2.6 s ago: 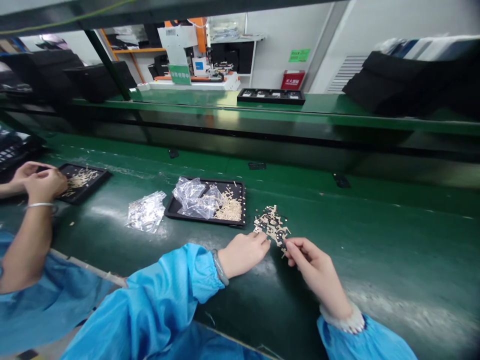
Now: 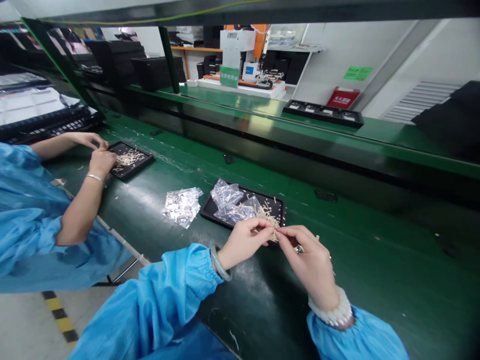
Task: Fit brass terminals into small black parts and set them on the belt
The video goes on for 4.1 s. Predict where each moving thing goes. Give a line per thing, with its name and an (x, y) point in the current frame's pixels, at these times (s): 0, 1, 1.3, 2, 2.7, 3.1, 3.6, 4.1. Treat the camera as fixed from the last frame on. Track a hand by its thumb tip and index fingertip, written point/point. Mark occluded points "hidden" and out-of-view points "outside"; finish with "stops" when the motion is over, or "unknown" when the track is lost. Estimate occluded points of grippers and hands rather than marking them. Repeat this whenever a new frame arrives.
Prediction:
small black plastic part: (275, 230) (277, 234) (281, 227) (276, 233) (279, 217) (270, 223) (270, 227) (276, 220)
small brass terminal: (273, 231) (274, 236) (270, 226) (274, 236) (268, 221) (267, 224) (268, 228) (264, 219)
left hand: (274, 230)/(275, 231) (274, 233)/(276, 235) (272, 226)/(271, 230) (274, 234)/(277, 235) (270, 222)/(266, 228) (268, 225)/(270, 226) (267, 229)/(270, 231) (263, 222)/(264, 223)
right hand: (280, 235)/(276, 233) (280, 235)/(275, 236) (284, 232)/(280, 230) (279, 233)/(276, 234) (281, 222)/(276, 219) (274, 227)/(270, 226) (273, 229)/(269, 229) (284, 225)/(276, 221)

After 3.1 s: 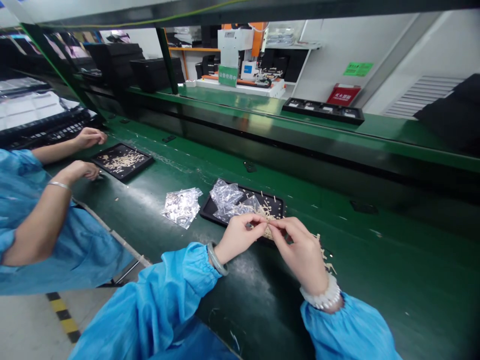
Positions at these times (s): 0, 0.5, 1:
right hand: (273, 227)/(269, 226) (272, 229)/(268, 229) (283, 225)/(275, 221)

